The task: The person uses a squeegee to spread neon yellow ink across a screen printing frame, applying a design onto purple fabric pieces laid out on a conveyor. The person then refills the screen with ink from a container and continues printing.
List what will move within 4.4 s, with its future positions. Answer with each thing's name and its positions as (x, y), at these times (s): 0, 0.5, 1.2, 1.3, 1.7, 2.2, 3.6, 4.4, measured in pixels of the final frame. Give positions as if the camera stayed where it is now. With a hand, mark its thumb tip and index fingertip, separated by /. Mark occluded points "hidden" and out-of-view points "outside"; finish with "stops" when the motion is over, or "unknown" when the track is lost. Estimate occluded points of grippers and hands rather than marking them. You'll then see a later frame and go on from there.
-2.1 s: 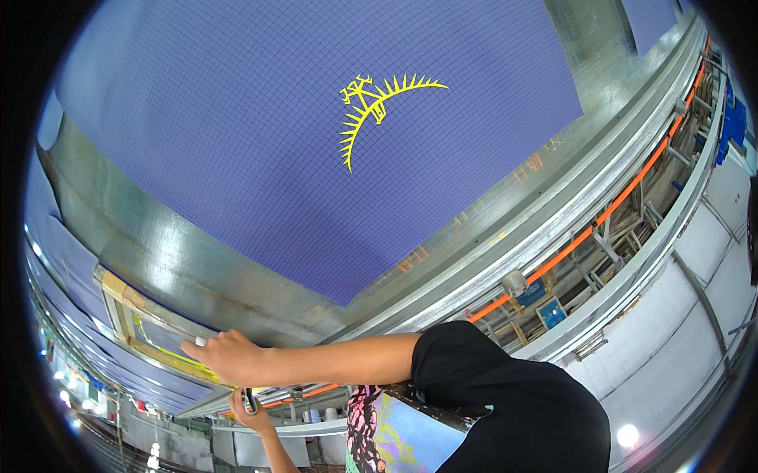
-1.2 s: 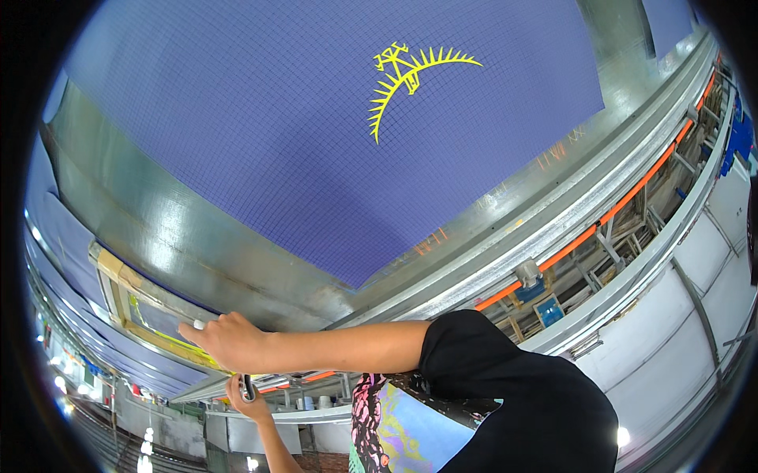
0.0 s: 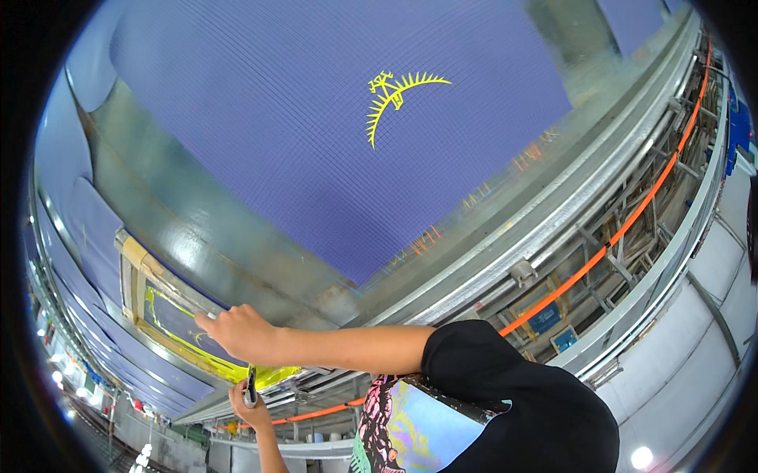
screen printing frame with yellow ink: (189, 325) (205, 322) (205, 322) (205, 322) (205, 322) (205, 322) (205, 336) (199, 338)
metal-handled squeegee: (251, 388) (247, 358) (243, 336) (241, 335) (242, 329) (249, 362) (249, 331) (238, 353)
left hand: (250, 391)/(245, 383) (246, 372)/(242, 367) (243, 351)/(237, 342) (243, 349)/(236, 340) (247, 341)/(242, 333) (248, 370)/(245, 364) (250, 345)/(246, 327) (233, 359)/(233, 351)
right hand: (216, 334)/(203, 314) (206, 373)/(186, 367) unknown

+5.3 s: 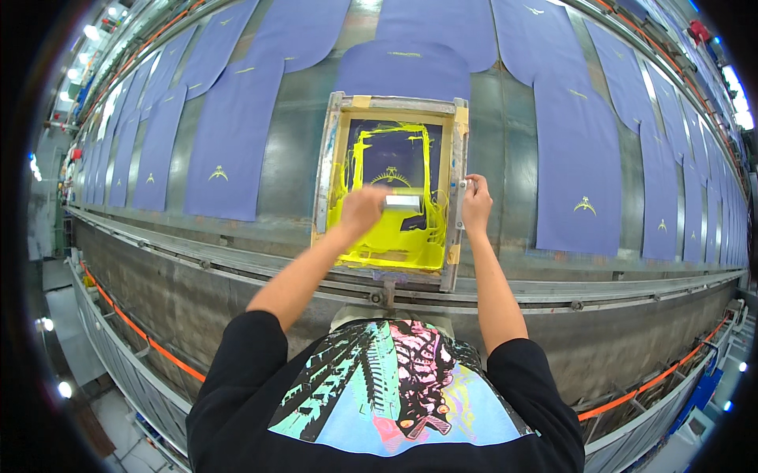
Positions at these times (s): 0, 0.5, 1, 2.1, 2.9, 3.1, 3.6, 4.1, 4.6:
screen printing frame with yellow ink: (391, 187) (391, 190) (392, 188) (372, 194) (399, 197) (397, 196) stops
metal-handled squeegee: (397, 202) (400, 186) (394, 135) (389, 245) (365, 216) (374, 209) (399, 172) (398, 222) (404, 162)
left hand: (378, 200)/(389, 196) (382, 185)/(393, 183) (373, 137)/(381, 132) (377, 260)/(383, 241) (361, 229)/(354, 219) (366, 224)/(359, 215) (382, 182)/(392, 172) (383, 225)/(396, 220) (388, 160)/(399, 154)

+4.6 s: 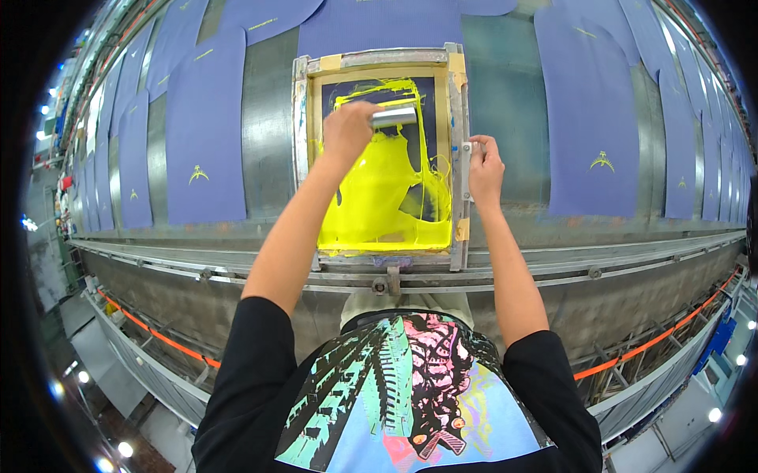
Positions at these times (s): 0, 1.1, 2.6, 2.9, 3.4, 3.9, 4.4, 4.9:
metal-handled squeegee: (390, 116) (392, 200) (414, 223) (382, 237) (362, 202) (370, 121) (380, 209) (384, 137)
left hand: (367, 117)/(381, 107) (370, 203)/(387, 197) (397, 249)/(407, 223) (364, 251)/(376, 231) (353, 220)/(350, 205) (350, 133)/(359, 123) (360, 214)/(376, 206) (361, 143)/(378, 133)
right hand: (479, 145)/(475, 143) (478, 149)/(474, 147) (468, 133)/(466, 130) (466, 148)/(462, 145) stops

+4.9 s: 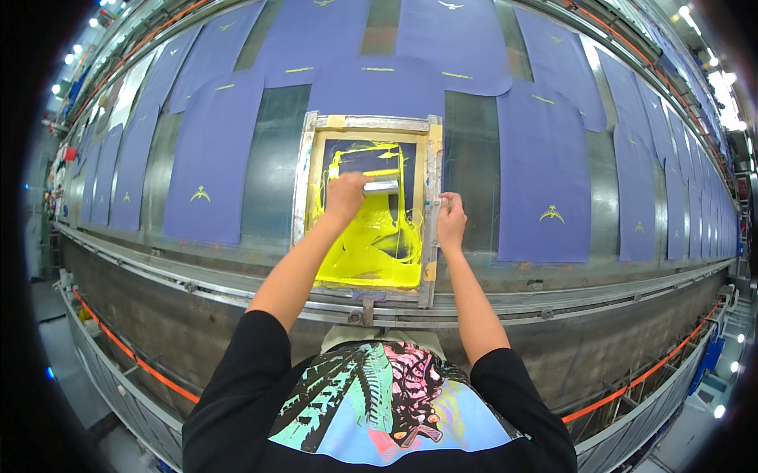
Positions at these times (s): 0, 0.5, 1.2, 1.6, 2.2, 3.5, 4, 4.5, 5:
screen printing frame with yellow ink: (370, 206) (366, 204) (367, 204) (367, 207) (368, 205) (381, 214) stops
metal-handled squeegee: (377, 184) (372, 167) (373, 229) (377, 163) (375, 272) (344, 239) (392, 262) (387, 196) (387, 177)
left hand: (356, 188)/(372, 181) (352, 171)/(365, 163) (354, 230)/(367, 222) (357, 167)/(370, 160) (359, 277)/(370, 263) (337, 256)/(329, 248) (377, 270)/(379, 260) (368, 198)/(381, 191) (367, 185)/(380, 175)
right hand: (446, 199)/(444, 196) (445, 198)/(443, 196) (446, 199)/(444, 197) (446, 200)/(443, 197) (452, 189)/(450, 186) (459, 202)/(457, 198) (464, 204)/(462, 200) (457, 208)/(455, 205) (462, 210)/(459, 208)

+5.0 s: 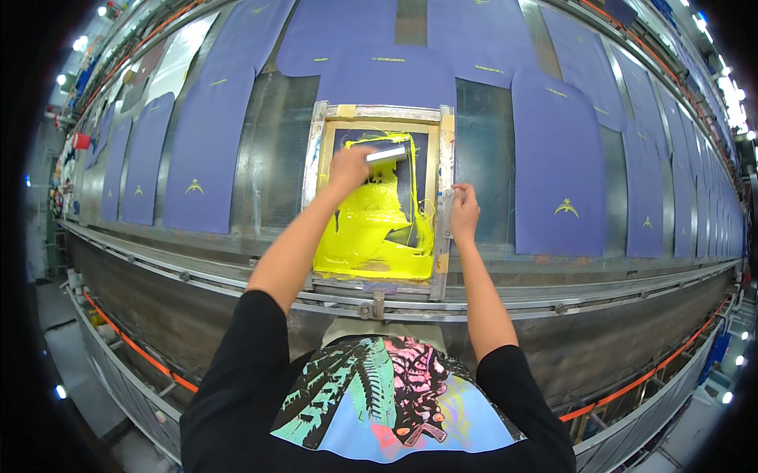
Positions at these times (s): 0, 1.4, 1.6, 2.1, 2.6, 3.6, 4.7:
metal-handled squeegee: (384, 155) (396, 188) (396, 139) (396, 239) (407, 264) (365, 229) (386, 194)
left hand: (363, 163)/(377, 153) (377, 192)/(391, 185) (376, 145)/(387, 140) (378, 241)/(391, 235) (389, 279)/(403, 259) (362, 240)/(359, 229) (369, 193)/(381, 188)

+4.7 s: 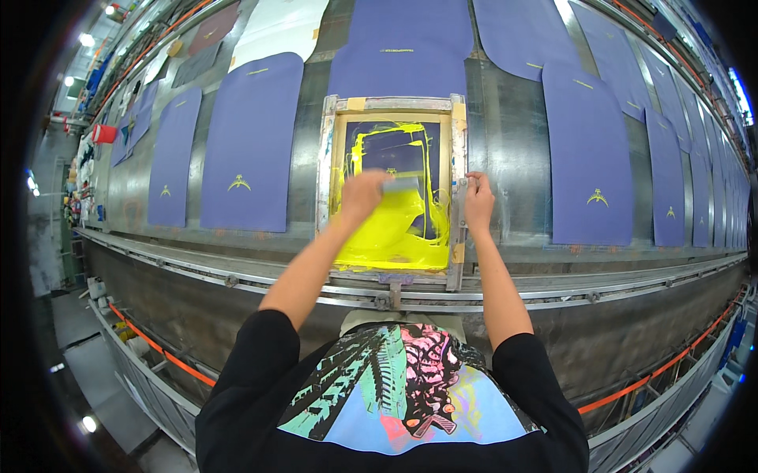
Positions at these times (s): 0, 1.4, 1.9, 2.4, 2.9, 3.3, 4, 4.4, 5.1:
metal-handled squeegee: (397, 184) (398, 227) (406, 147) (409, 255) (408, 258) (390, 222) (399, 156) (403, 224) (406, 226)
left hand: (378, 185)/(391, 178) (382, 225)/(394, 219) (386, 153)/(397, 148) (391, 257)/(404, 246) (391, 262)/(402, 246) (382, 238)/(380, 228) (378, 162)/(387, 155) (385, 227)/(399, 220) (389, 224)/(401, 219)

